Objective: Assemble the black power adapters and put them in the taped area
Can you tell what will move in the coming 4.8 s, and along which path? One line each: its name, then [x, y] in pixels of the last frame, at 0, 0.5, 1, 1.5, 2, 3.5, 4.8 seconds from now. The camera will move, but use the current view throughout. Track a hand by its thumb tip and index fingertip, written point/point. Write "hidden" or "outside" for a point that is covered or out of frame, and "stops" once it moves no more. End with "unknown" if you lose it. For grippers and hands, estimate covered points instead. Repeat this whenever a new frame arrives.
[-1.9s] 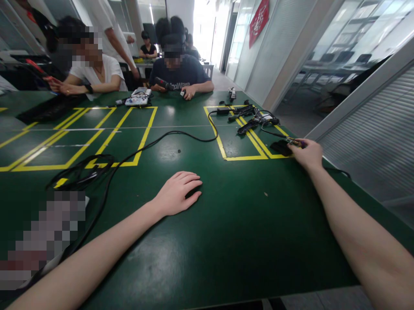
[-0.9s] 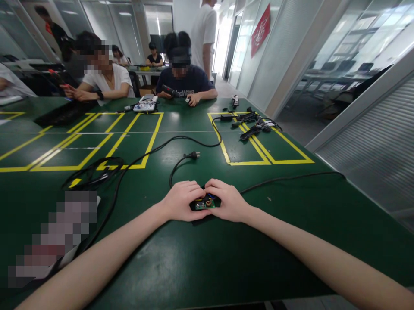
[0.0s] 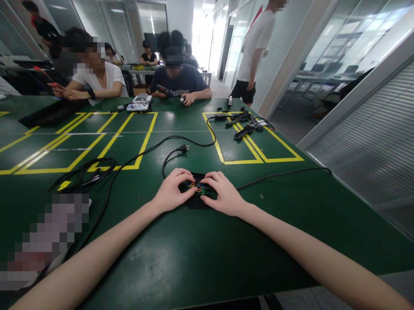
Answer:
left hand: [194, 188]/[193, 186] [194, 194]/[194, 187] [192, 194]/[195, 188] [184, 186]/[188, 182] [185, 187]/[188, 185] [187, 182]/[177, 195] [188, 183]/[180, 194]
right hand: [201, 198]/[198, 188] [201, 194]/[197, 184] [206, 189]/[200, 186] [203, 192]/[201, 181] [203, 193]/[198, 183] [208, 191]/[207, 192] [205, 200]/[209, 197]

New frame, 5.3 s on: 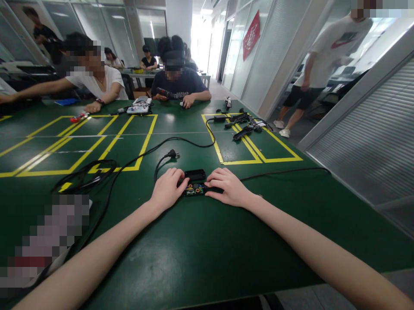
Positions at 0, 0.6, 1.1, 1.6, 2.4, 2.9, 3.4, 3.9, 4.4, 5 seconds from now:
black adapter top cover: [195, 175] [196, 178] [196, 180] [196, 180] [195, 181] [195, 183] [195, 187] [195, 190] [198, 190] [200, 192]
left hand: [185, 180]/[182, 183] [185, 181]/[186, 184] [184, 182]/[187, 175] [184, 181]/[188, 178] [182, 172]/[187, 176] [179, 170]/[186, 177] [180, 171]/[185, 179] [183, 174]/[186, 182] [193, 196]/[189, 191] [195, 202]/[196, 191]
right hand: [203, 195]/[206, 193] [204, 189]/[198, 183] [207, 185]/[200, 174] [206, 185]/[199, 177] [208, 184]/[200, 174] [209, 182]/[201, 174] [206, 186]/[201, 180] [203, 200]/[197, 185] [205, 201]/[199, 191] [203, 200]/[198, 191]

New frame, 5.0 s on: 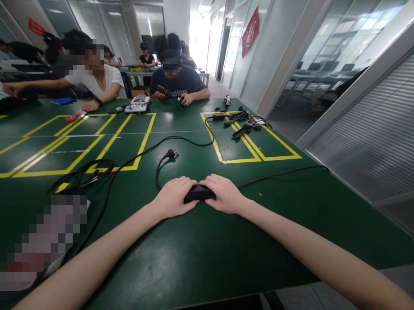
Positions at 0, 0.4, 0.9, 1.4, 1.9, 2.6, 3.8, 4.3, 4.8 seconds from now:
power adapter circuit board with black cord: [199, 194] [198, 193] [198, 192] [199, 190] [198, 188] [197, 190] hidden [274, 154] [276, 154]
black adapter top cover: [199, 191] [198, 191] [198, 191] [199, 189] [198, 187] [197, 188] hidden [274, 153] [275, 152]
black adapter bottom shell: [199, 197] [198, 197] [198, 196] [199, 193] [198, 193] [197, 194] hidden [273, 157] [275, 156]
left hand: [194, 202]/[194, 191] [193, 198]/[194, 191] [193, 197]/[193, 189] [196, 197]/[195, 187] [198, 189]/[191, 195] [197, 192]/[190, 193] [195, 196]/[195, 196] stops

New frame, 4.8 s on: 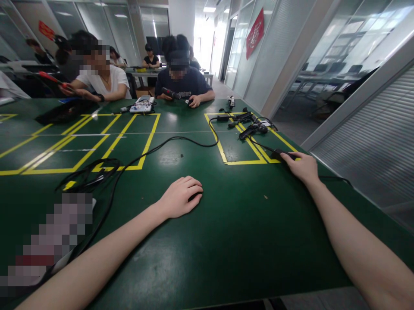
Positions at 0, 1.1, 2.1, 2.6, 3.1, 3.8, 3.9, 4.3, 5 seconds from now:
power adapter circuit board with black cord: [282, 156] [284, 157] [282, 156] [289, 151] [262, 168] [209, 202] [208, 200] [209, 192] [206, 191]
black adapter top cover: [281, 154] [283, 152] [277, 154] [274, 154] hidden hidden hidden [204, 180] [202, 180]
black adapter bottom shell: [281, 158] [282, 160] [280, 160] [280, 159] [257, 177] [207, 215] [208, 215] [211, 208] [211, 208]
left hand: [199, 196]/[201, 197] [199, 196]/[201, 197] [200, 196]/[201, 197] [199, 196]/[201, 197] [199, 196]/[200, 197] [206, 217]/[201, 201] [206, 215]/[200, 200] [203, 201]/[199, 186] [199, 197]/[201, 192]
right hand: [277, 156]/[281, 158] [276, 157]/[288, 149] [269, 160]/[278, 158] [278, 156]/[283, 152] unknown

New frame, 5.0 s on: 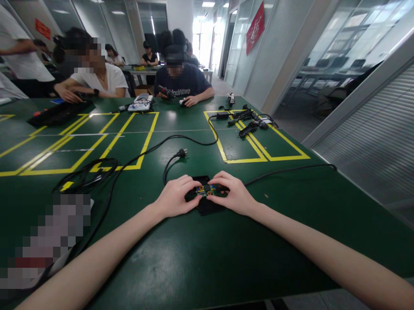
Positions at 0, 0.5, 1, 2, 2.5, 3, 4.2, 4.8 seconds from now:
power adapter circuit board with black cord: [206, 190] [205, 191] [204, 192] [203, 185] [202, 182] [202, 182] [202, 179] [203, 186]
black adapter top cover: [201, 179] [201, 179] [201, 179] [199, 173] stops
black adapter bottom shell: [210, 208] [210, 208] [210, 208] [204, 198] stops
left hand: [198, 196]/[200, 191] [197, 196]/[200, 191] [197, 197]/[199, 192] [193, 186]/[192, 182] [193, 183]/[194, 180] [192, 182]/[191, 181] [186, 184]/[187, 182] [186, 189]/[186, 189]
right hand: [206, 198]/[205, 189] [206, 198]/[205, 191] [206, 200]/[203, 188] [204, 191]/[199, 181] [205, 188]/[198, 177] [212, 199]/[205, 177] [218, 182]/[217, 183] [219, 187]/[217, 188]

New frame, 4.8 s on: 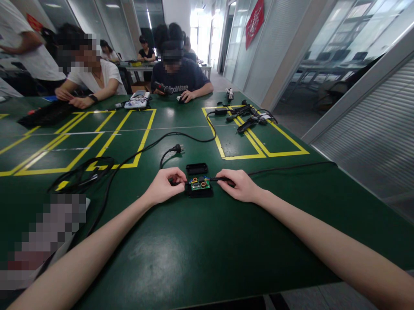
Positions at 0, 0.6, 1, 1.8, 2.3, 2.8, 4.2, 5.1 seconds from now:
left hand: [183, 187]/[183, 186] [182, 191]/[183, 192] [182, 192]/[184, 192] [183, 189]/[183, 188] [184, 187]/[186, 186] [183, 186]/[185, 187] [194, 192]/[192, 175] [193, 192]/[191, 172]
right hand: [217, 184]/[215, 185] [216, 189]/[216, 191] [216, 190]/[217, 191] [215, 186]/[208, 183] [210, 189]/[208, 183] [209, 187]/[208, 180] [208, 187]/[201, 175] [211, 187]/[201, 172]

